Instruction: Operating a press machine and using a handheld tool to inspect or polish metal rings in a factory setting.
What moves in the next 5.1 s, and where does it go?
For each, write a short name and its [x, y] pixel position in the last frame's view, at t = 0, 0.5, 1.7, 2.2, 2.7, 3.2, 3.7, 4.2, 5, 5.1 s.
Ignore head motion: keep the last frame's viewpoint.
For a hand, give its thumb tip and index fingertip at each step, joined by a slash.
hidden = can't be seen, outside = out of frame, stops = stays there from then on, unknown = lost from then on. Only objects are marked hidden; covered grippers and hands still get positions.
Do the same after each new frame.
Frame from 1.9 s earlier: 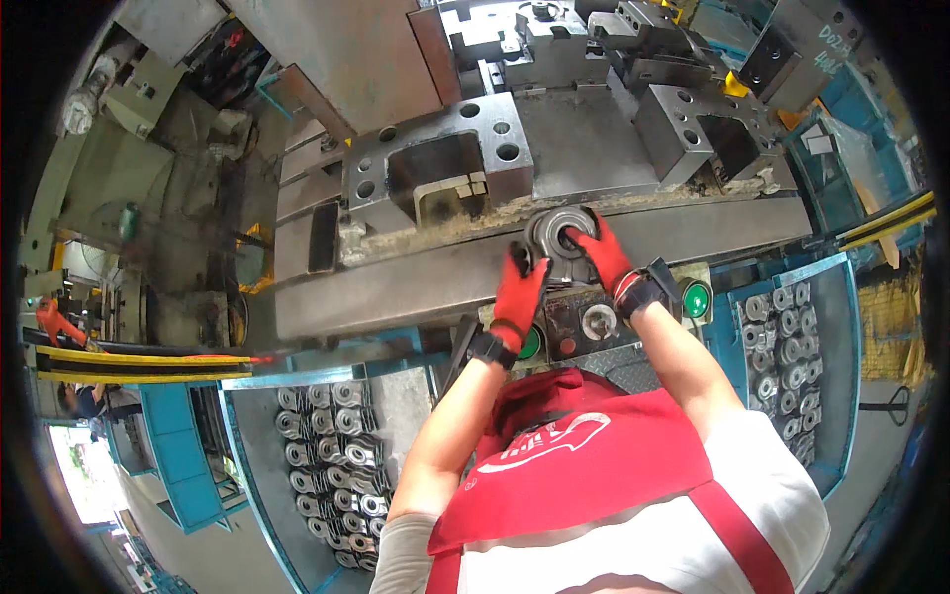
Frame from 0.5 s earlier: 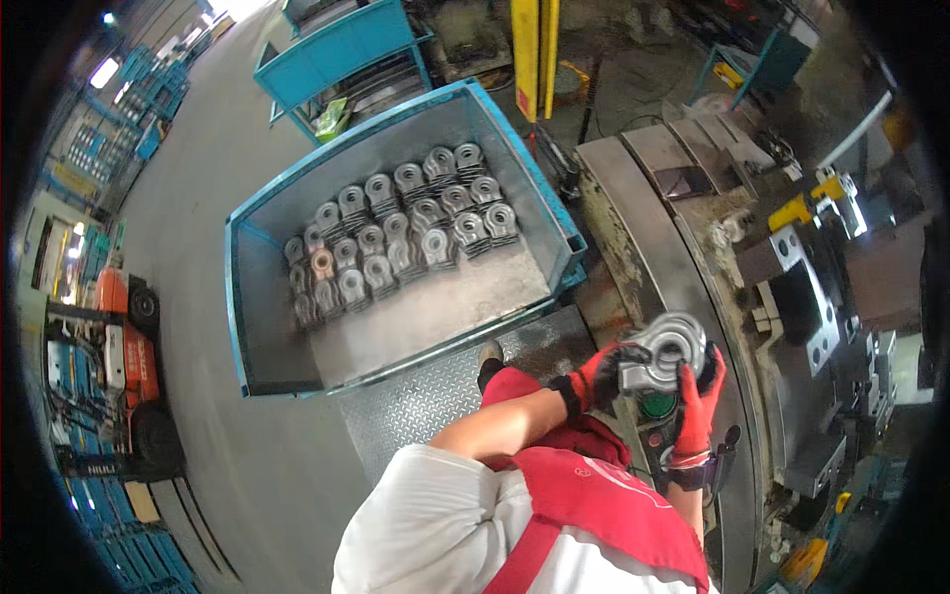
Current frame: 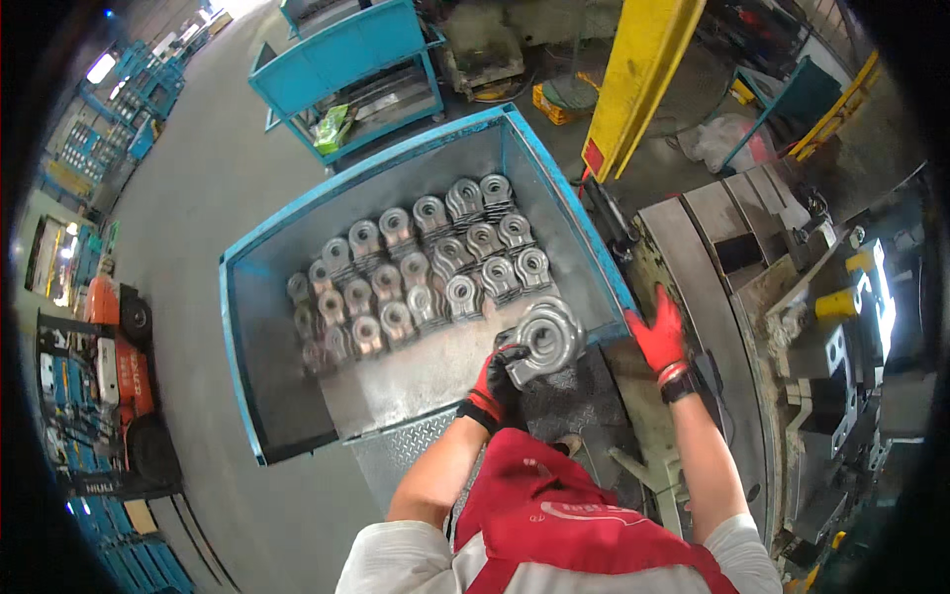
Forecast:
stack of stamped metal ring plates: [545, 342] [501, 253] [454, 303] hidden hidden hidden hidden hidden hidden hidden
left hand: [519, 349]/[531, 338] [488, 261]/[495, 256] [499, 358]/[500, 348] [503, 365]/[502, 359] [602, 475]/[596, 475] [633, 537]/[622, 532] [628, 566]/[624, 559] outside outside outside
right hand: [635, 317]/[665, 291] [612, 319]/[640, 294] [608, 322]/[637, 301] [581, 506]/[589, 506] [470, 583]/[462, 579] outside outside outside outside outside

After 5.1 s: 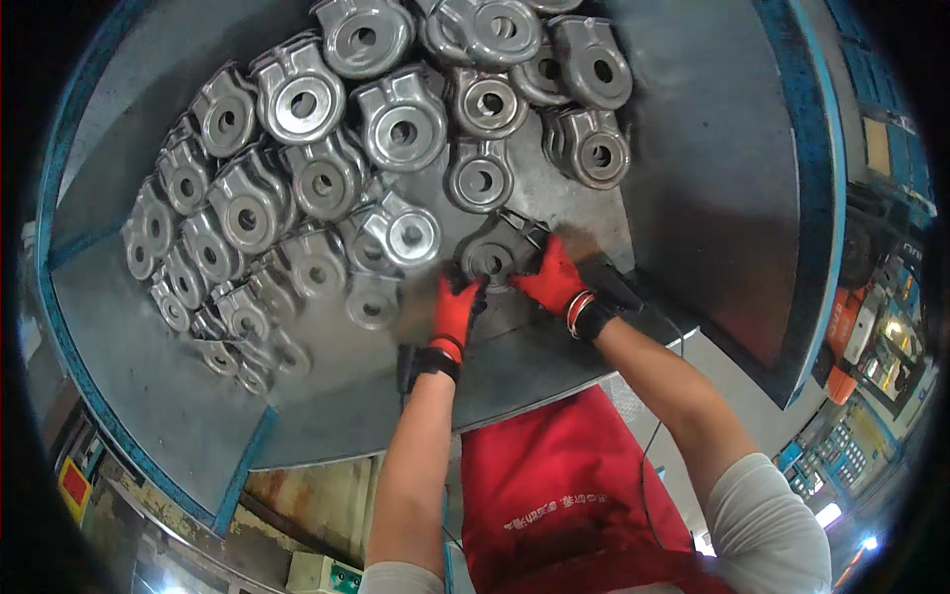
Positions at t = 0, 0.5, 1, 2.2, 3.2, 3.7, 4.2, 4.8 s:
stack of stamped metal ring plates: [497, 255] [503, 260] [504, 259] [452, 297] [442, 305] [453, 303] [487, 281] [434, 311]
stamped metal ring plate: [481, 177] [481, 180] [478, 186] [417, 232] [373, 250] stops
stamped metal ring plate: [373, 303] [373, 303] [373, 303] [373, 303] [373, 303] [373, 303] [391, 292] [384, 297]
left hand: [476, 276]/[464, 265] [489, 282]/[462, 269] [487, 282]/[475, 266] [438, 312]/[427, 303] [436, 307]/[430, 295] [463, 299]/[449, 284] [464, 301]/[464, 287] [369, 305]/[372, 306]
right hand: [515, 274]/[545, 234] [507, 198]/[523, 154] [506, 182]/[514, 169] [419, 210]/[410, 178] [478, 284]/[474, 262] [399, 285]/[398, 266] [414, 290]/[417, 268] [461, 281]/[467, 251]

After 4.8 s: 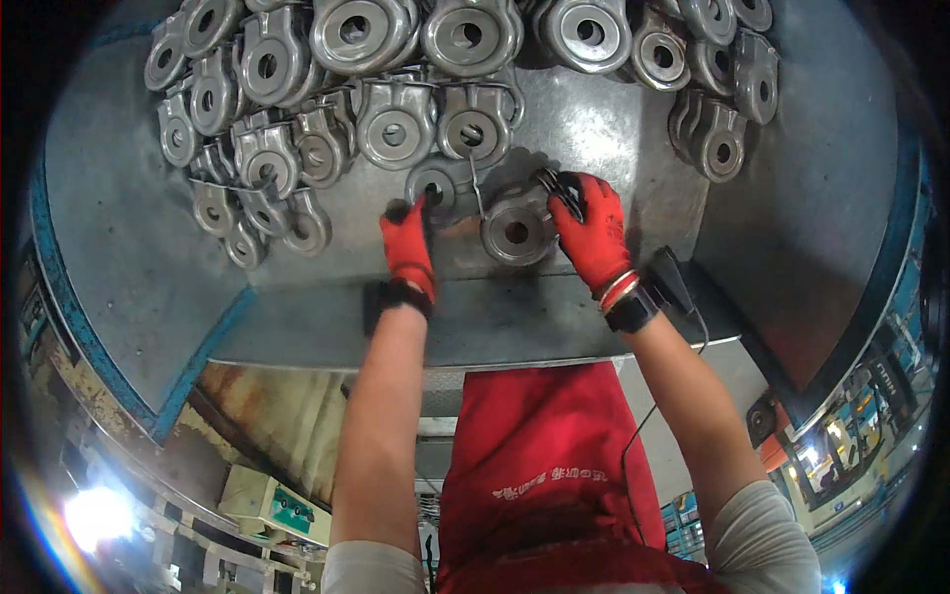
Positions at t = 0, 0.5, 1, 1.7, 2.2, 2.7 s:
stack of stamped metal ring plates: [521, 224] [541, 220] [535, 232] [529, 251] [555, 495] outside
stamped metal ring plate: [439, 193] [481, 235] [523, 239] hidden hidden hidden
left hand: [418, 196]/[414, 200] [479, 234]/[453, 229] [517, 242]/[466, 224] [513, 249]/[509, 231] [550, 448]/[489, 346] outside/[358, 565]
right hand: [554, 203]/[569, 176] [587, 201]/[592, 186] [549, 228]/[580, 164] [570, 235]/[560, 209] [612, 405]/[596, 363] [519, 526]/[484, 498]

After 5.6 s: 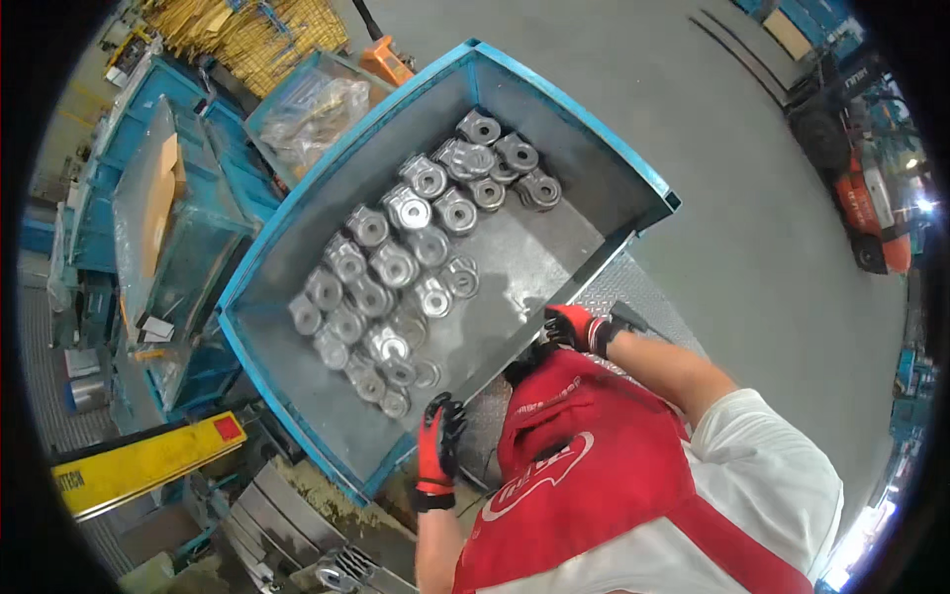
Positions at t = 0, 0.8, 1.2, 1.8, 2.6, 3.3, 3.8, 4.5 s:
stack of stamped metal ring plates: [539, 190] [549, 188] [545, 193] [543, 200] [522, 264] [536, 253] [544, 276] [558, 287]
left hand: [441, 408]/[446, 397] [535, 239]/[521, 240] [543, 209]/[533, 213] [539, 212]/[525, 217] [527, 290]/[500, 297] [525, 270]/[528, 270] [540, 296]/[530, 299] [576, 292]/[523, 301]
right hand: [547, 337]/[541, 320] [555, 197]/[571, 189] [549, 195]/[572, 188] [532, 194]/[544, 182] [528, 267]/[513, 233] [531, 253]/[526, 243] [551, 273]/[545, 266] [603, 272]/[592, 275]

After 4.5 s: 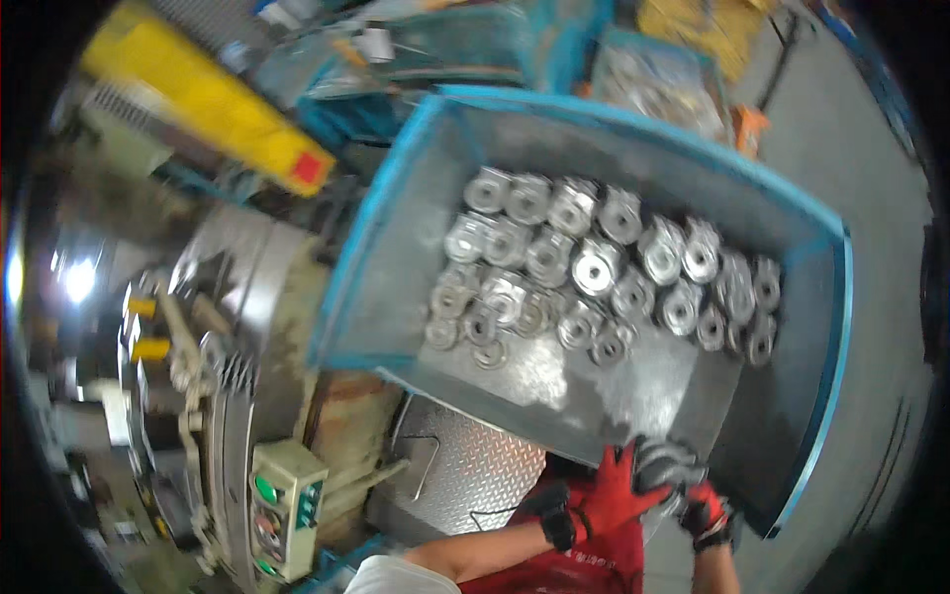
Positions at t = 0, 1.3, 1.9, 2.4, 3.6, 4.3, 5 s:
stamped metal ring plate: [610, 346] [610, 346] [610, 346] [610, 346] [610, 346] [609, 350] [596, 331]
stack of stamped metal ring plates: [665, 471] [233, 438] [221, 413] [216, 422] stops
stack of stamped metal ring plates: [549, 260] [549, 260] [549, 260] [549, 260] [549, 260] [549, 260] [595, 275]
stamped metal ring plate: [579, 327] [579, 327] [579, 327] [579, 327] [579, 327] [577, 348] [570, 364]
left hand: [664, 490]/[630, 437] [264, 541]/[254, 526] [268, 520]/[259, 500] [257, 492]/[265, 475] [549, 356]/[536, 328] [569, 360]/[558, 331] [485, 448]/[484, 438]
right hand: [685, 493]/[676, 480] [258, 416]/[256, 411] [254, 409]/[243, 399] [390, 476]/[390, 445] [622, 369]/[633, 370] [600, 358]/[627, 360] [587, 259]/[602, 229]

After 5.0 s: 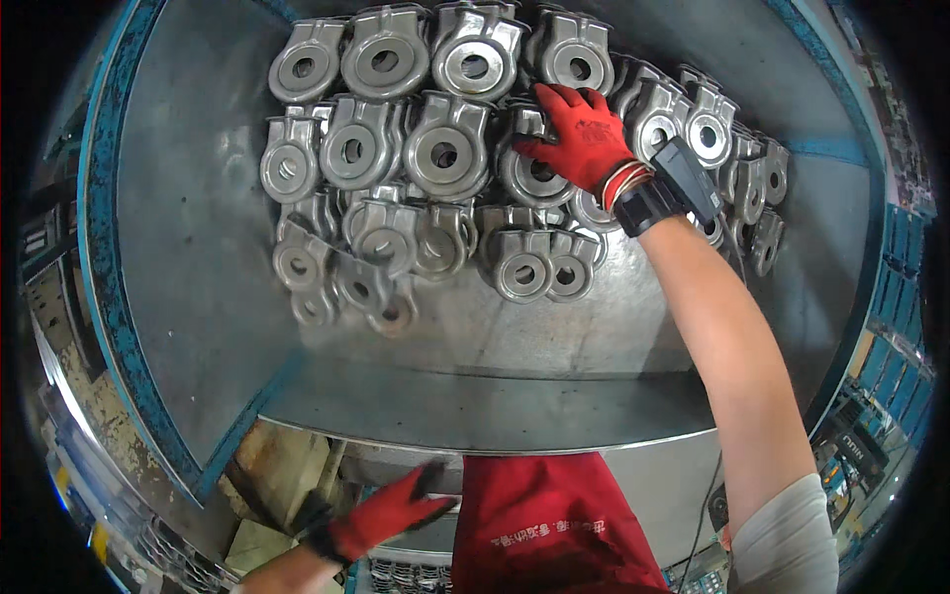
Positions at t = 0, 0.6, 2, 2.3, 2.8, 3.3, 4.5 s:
stack of stamped metal ring plates: [537, 162] [528, 164] [514, 252] [531, 309] [534, 524] outside [214, 578]
left hand: [452, 502]/[439, 464] [523, 173]/[528, 157] [486, 278]/[507, 280] [514, 334]/[529, 327] [523, 519]/[514, 452] outside [265, 587]/[252, 574]
right hand: [525, 141]/[546, 84] [521, 139]/[546, 82] [526, 267]/[556, 192] [545, 328]/[564, 264] [571, 565]/[571, 475] outside [246, 592]/[229, 581]

